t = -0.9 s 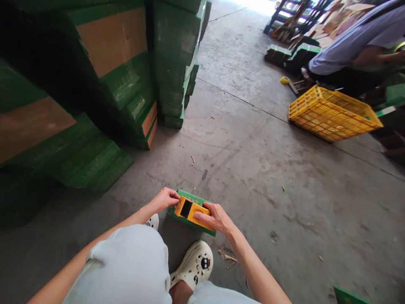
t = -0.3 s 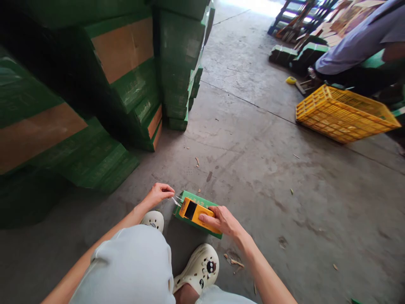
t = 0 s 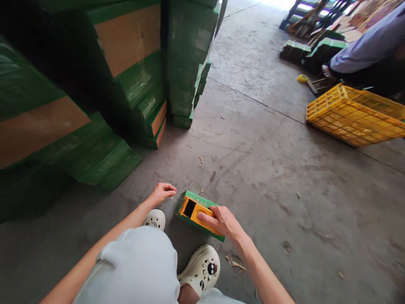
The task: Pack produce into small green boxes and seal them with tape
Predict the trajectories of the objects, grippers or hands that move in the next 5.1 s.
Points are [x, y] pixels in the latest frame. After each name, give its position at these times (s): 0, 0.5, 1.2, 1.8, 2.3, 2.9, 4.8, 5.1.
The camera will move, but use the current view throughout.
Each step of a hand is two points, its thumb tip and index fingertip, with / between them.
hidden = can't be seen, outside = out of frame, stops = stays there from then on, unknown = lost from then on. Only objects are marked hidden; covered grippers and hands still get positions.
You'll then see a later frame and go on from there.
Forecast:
yellow tape dispenser: [198, 214] [195, 212] [196, 211] [198, 214] [217, 222] [218, 222] [221, 223] [221, 227]
left hand: [176, 193]/[176, 192] [182, 197]/[174, 186] [180, 222]/[182, 191] [181, 224]/[193, 193] [181, 223]/[194, 194] [184, 226]/[197, 193] [189, 232]/[201, 200] [190, 225]/[205, 203]
right hand: [198, 212]/[212, 221] [195, 209]/[209, 219] [195, 209]/[208, 219] [202, 209]/[205, 209] [214, 221]/[225, 229] [217, 222]/[227, 229] [214, 221]/[225, 226] [214, 225]/[225, 228]

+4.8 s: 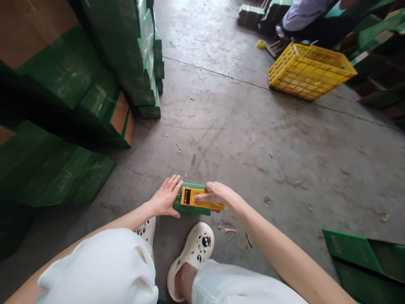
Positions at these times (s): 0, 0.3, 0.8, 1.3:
yellow tape dispenser: [201, 198] [202, 202] [216, 212] [212, 209]
small green box: [189, 199] [188, 199] [179, 200] [178, 199]
left hand: [177, 215]/[182, 184] [177, 209]/[186, 185] [167, 209]/[178, 186] [175, 214]/[189, 186]
right hand: [194, 198]/[205, 200] [194, 202]/[207, 201] [213, 211]/[223, 216] [206, 208]/[218, 210]

